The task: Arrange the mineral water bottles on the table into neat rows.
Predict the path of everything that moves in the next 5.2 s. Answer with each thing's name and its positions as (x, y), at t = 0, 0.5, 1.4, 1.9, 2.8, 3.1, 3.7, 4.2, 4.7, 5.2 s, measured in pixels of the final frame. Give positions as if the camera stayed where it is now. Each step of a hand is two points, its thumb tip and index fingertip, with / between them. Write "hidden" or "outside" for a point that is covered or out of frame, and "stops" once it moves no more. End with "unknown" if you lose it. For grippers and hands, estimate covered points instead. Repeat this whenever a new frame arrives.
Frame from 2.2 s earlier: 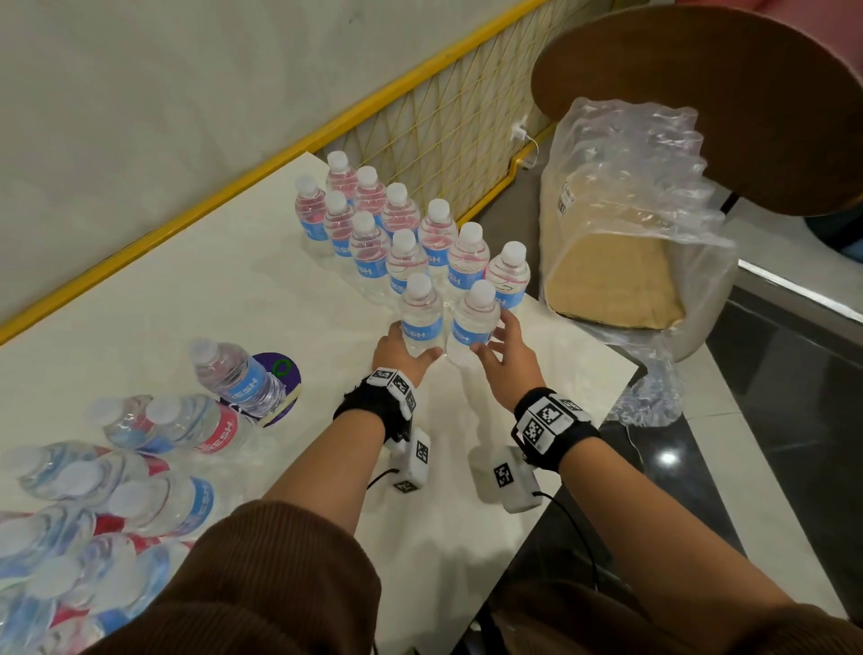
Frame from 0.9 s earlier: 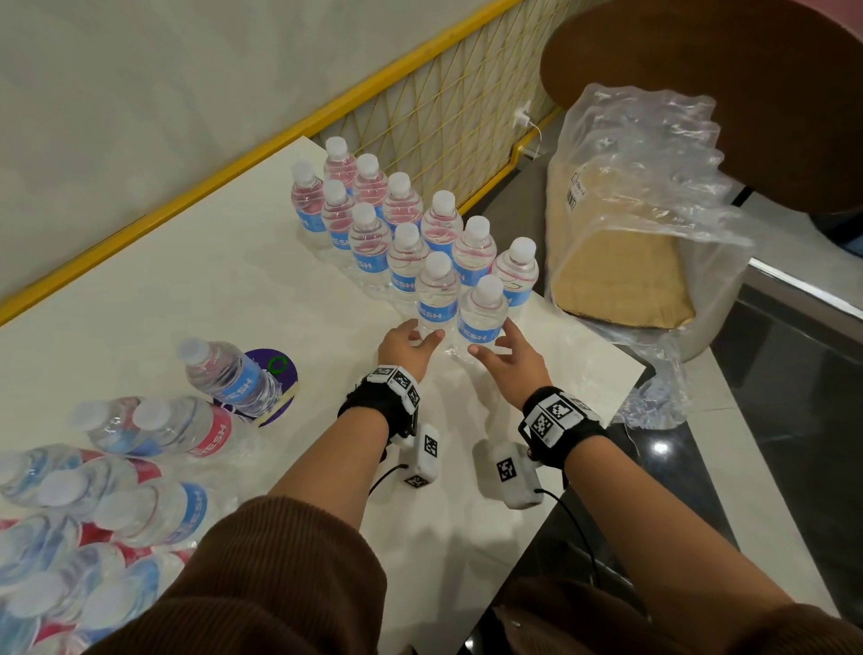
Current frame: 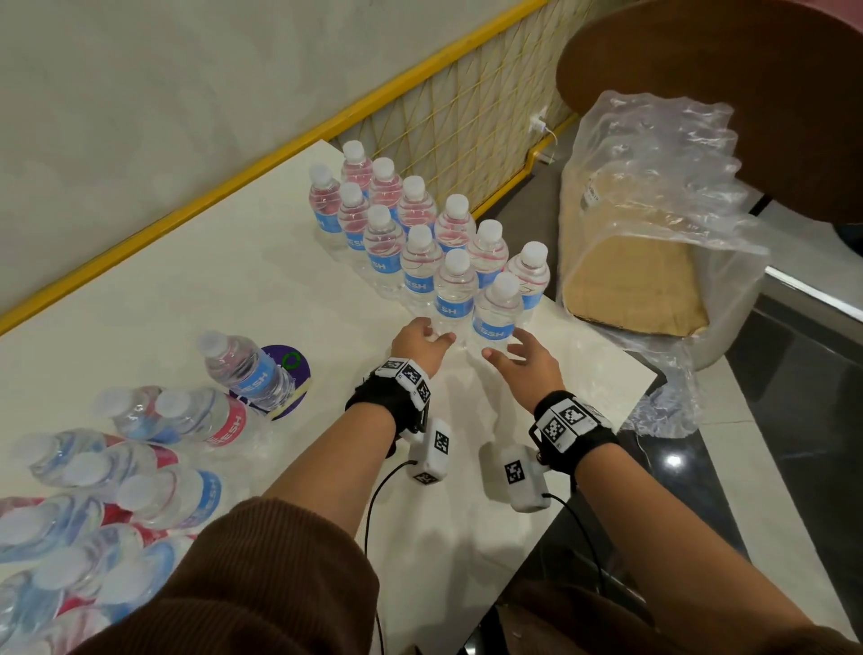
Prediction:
small water bottle with blue and pink label: (89, 559) (105, 569) (134, 587) (325, 460) (350, 315) (321, 269) (307, 241) (303, 235) stops
small water bottle with blue and pink label: (148, 570) (172, 568) (213, 565) (395, 442) (390, 328) (366, 298) (345, 262) (339, 254) (337, 257) (332, 255)
left hand: (452, 332)/(429, 321) (286, 392)/(285, 375) (99, 572)/(123, 542) (312, 433)/(331, 406) (363, 338)/(335, 316) (334, 299)/(304, 281) (317, 273)/(294, 263) (316, 275)/(295, 263) (323, 292)/(319, 277) (323, 295)/(292, 252)
right hand: (486, 348)/(513, 328) (343, 462)/(350, 440) (190, 605)/(207, 521) (382, 457)/(405, 397) (374, 357)/(403, 329) (356, 325)/(381, 297) (340, 291)/(356, 270) (335, 285)/(362, 268) (343, 303)/(359, 264) (339, 318)/(347, 266)

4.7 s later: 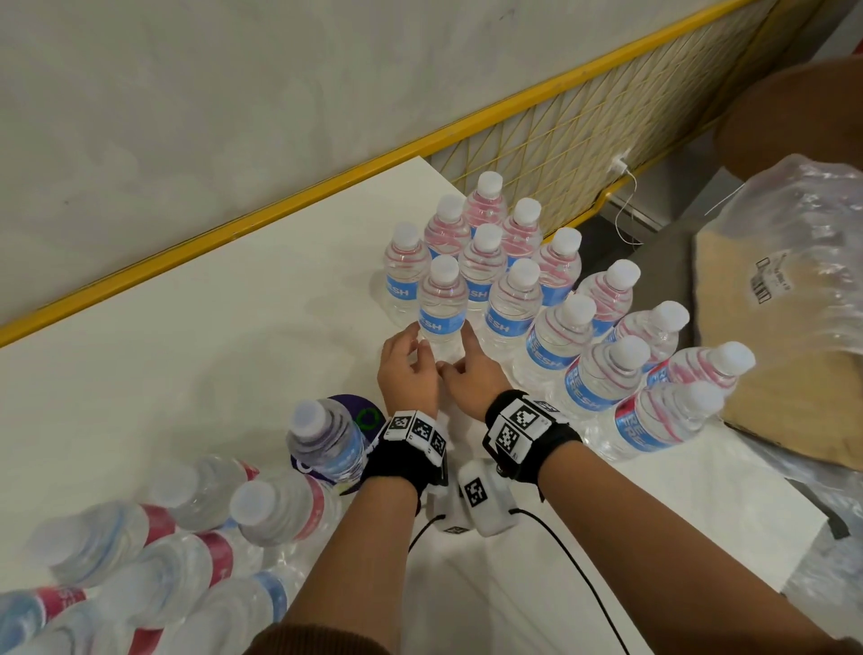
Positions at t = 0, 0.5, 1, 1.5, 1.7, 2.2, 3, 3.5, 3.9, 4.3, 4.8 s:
small water bottle with blue and pink label: (240, 610) (240, 610) (240, 610) (240, 610) (240, 610) (240, 610) (243, 641) (256, 643) (395, 623) (488, 542) (476, 461)
small water bottle with blue and pink label: hidden hidden hidden hidden hidden outside outside outside (507, 643) (559, 576) (557, 520)
left hand: (419, 342)/(415, 322) (419, 346)/(391, 289) (442, 340)/(420, 312) (423, 342)/(390, 280) (425, 343)/(393, 280) (442, 363)/(453, 331) outside/(234, 599) outside/(255, 606) (406, 627)/(425, 578) (489, 533)/(528, 495) (496, 512)/(455, 442)
right hand: (443, 361)/(464, 314) (439, 382)/(452, 317) (443, 383)/(455, 317) (449, 385)/(461, 318) (448, 387)/(461, 318) (454, 455)/(445, 423) outside outside outside/(528, 574) (536, 589)/(578, 507) (541, 562)/(567, 491)

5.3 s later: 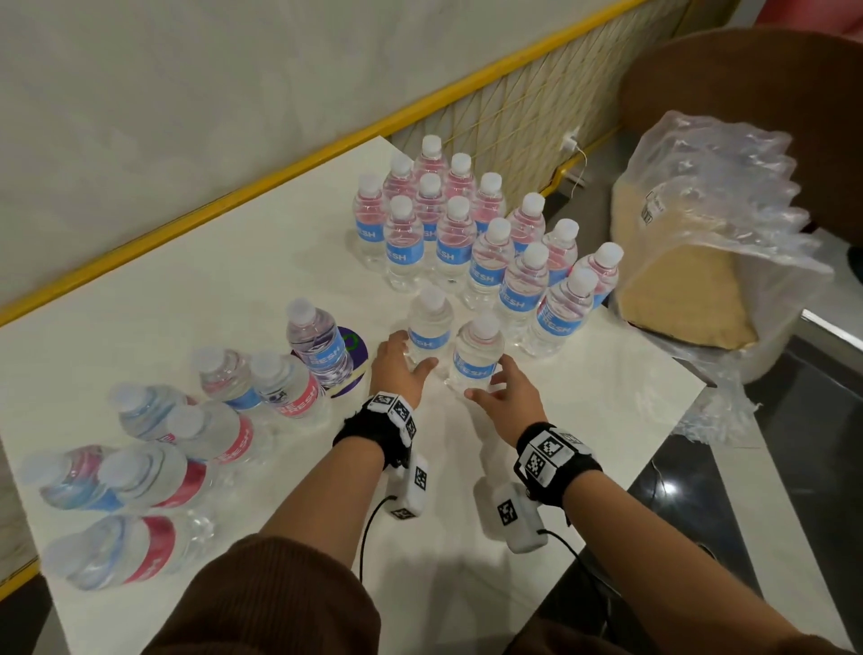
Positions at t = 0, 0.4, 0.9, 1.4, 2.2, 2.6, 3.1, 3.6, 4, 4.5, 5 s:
small water bottle with blue and pink label: (429, 328) (422, 302) (421, 286) (431, 269) stops
small water bottle with blue and pink label: (476, 352) (462, 319) (459, 303) (461, 294) stops
small water bottle with blue and pink label: (124, 550) (124, 550) (124, 550) (124, 550) (124, 550) (124, 550) (124, 550) (124, 550) (103, 522) (197, 502) (332, 445)
small water bottle with blue and pink label: (218, 435) (218, 435) (218, 435) (218, 435) (218, 435) (218, 435) (218, 435) (213, 429) (209, 424) (240, 460) (381, 445)
left hand: (435, 358)/(408, 334) (428, 335)/(403, 311) (423, 325)/(404, 317) (430, 311)/(413, 309) (427, 305)/(406, 292) (424, 301)/(407, 291) (435, 314)/(426, 303) (234, 420)/(243, 400) (126, 533)/(61, 519) (220, 516)/(165, 487) (355, 472)/(320, 420)
right hand: (466, 387)/(488, 351) (453, 353)/(481, 322) (452, 341)/(476, 316) (455, 333)/(479, 311) (459, 330)/(483, 311) (458, 327)/(483, 311) (459, 351)/(480, 337) (316, 463)/(322, 441) (179, 486)/(183, 399) (200, 505)/(212, 455) (365, 457)/(385, 422)

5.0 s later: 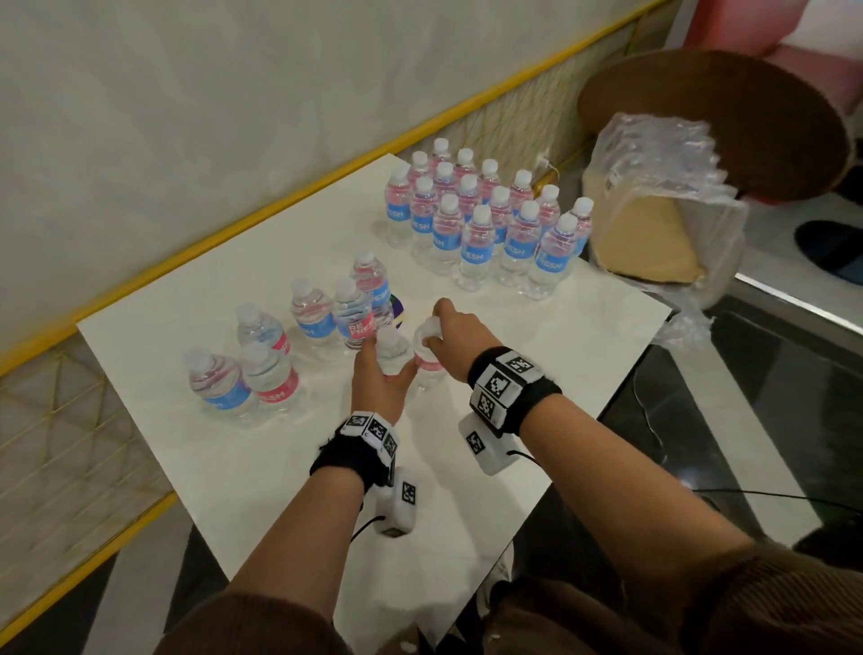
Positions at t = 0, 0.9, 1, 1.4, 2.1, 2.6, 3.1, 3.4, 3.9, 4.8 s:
small water bottle with blue and pink label: (392, 354) (503, 287) (503, 284) (502, 287) (496, 297) (496, 287) (498, 279) (498, 278) (498, 274) (502, 269)
small water bottle with blue and pink label: (430, 351) (546, 287) (549, 283) (544, 284) (545, 287) (543, 285) (536, 283) stops
left hand: (417, 360)/(386, 327) (509, 307)/(496, 278) (513, 305)/(495, 284) (522, 307)/(492, 282) (513, 326)/(482, 295) (506, 314)/(479, 291) (506, 301)/(481, 295) (504, 300)/(478, 286) (503, 296)/(481, 293) (502, 290)/(479, 288)
right hand: (427, 338)/(437, 318) (548, 284)/(551, 246) (549, 284)/(552, 246) (542, 295)/(552, 260) (527, 295)/(552, 272) (531, 303)/(553, 282) (530, 305)/(544, 286) (520, 302)/(541, 284) stops

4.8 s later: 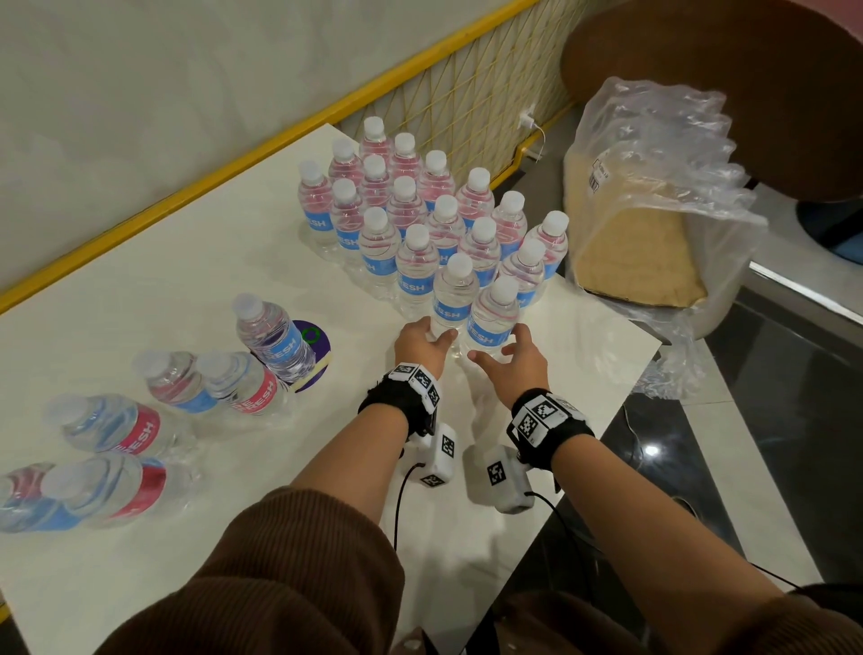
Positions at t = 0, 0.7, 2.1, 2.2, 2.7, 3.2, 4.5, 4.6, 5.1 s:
small water bottle with blue and pink label: (119, 486) (119, 486) (331, 383) (351, 350) (330, 284) (306, 271) (287, 268) stops
small water bottle with blue and pink label: (244, 384) (244, 384) (374, 379) (389, 364) (392, 320) (355, 292) (323, 280) stops
left hand: (452, 327)/(426, 318) (340, 328)/(341, 315) (356, 385)/(332, 354) (372, 354)/(350, 326) (354, 292)/(321, 262) (329, 288)/(290, 274) (314, 306)/(276, 290) stops
right hand: (471, 349)/(502, 328) (385, 409)/(404, 405) (373, 365)/(363, 336) (392, 350)/(382, 315) (377, 346)/(406, 302) (345, 319)/(369, 276) (316, 312)/(346, 271) (305, 308)/(344, 272) (317, 312)/(348, 274)

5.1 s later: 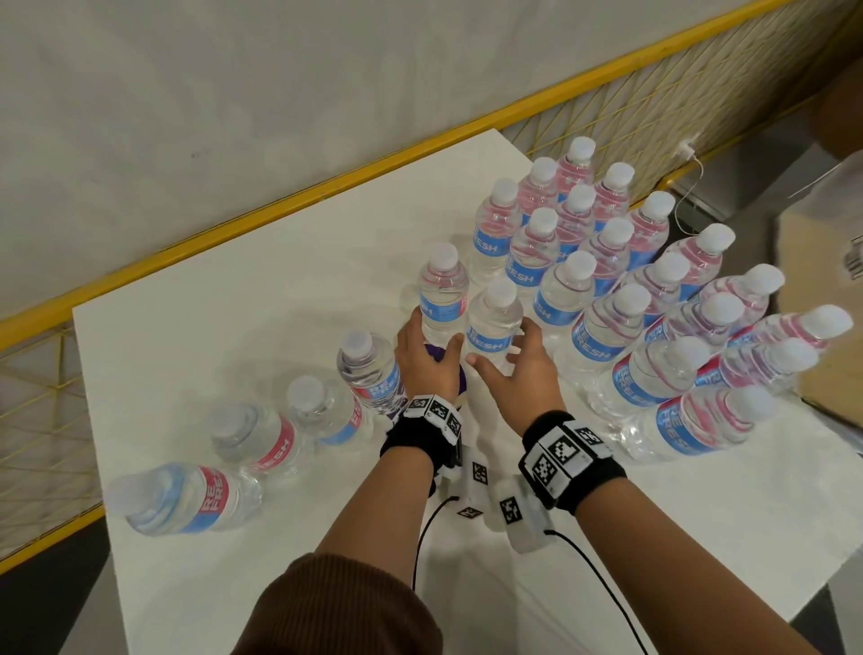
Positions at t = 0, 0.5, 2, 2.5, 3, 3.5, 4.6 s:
small water bottle with blue and pink label: (442, 290) (453, 276) (461, 258) stops
small water bottle with blue and pink label: (492, 321) (499, 303) (494, 297) (491, 290) (497, 285) stops
small water bottle with blue and pink label: (329, 411) (329, 411) (329, 411) (329, 411) (329, 411) (329, 411) (456, 447)
small water bottle with blue and pink label: (371, 371) (371, 371) (371, 371) (371, 371) (371, 371) (371, 371) (513, 469)
left hand: (457, 335)/(422, 307) (460, 320)/(429, 295) (455, 344)/(443, 297) (455, 338)/(445, 289) (484, 329)/(468, 304) (473, 340)/(466, 312) (482, 456)/(460, 410)
right hand: (474, 353)/(513, 315) (488, 345)/(518, 328) (475, 337)/(506, 314) (475, 328)/(496, 315) (498, 354)/(514, 320) (484, 388)/(480, 366) (514, 463)/(522, 423)

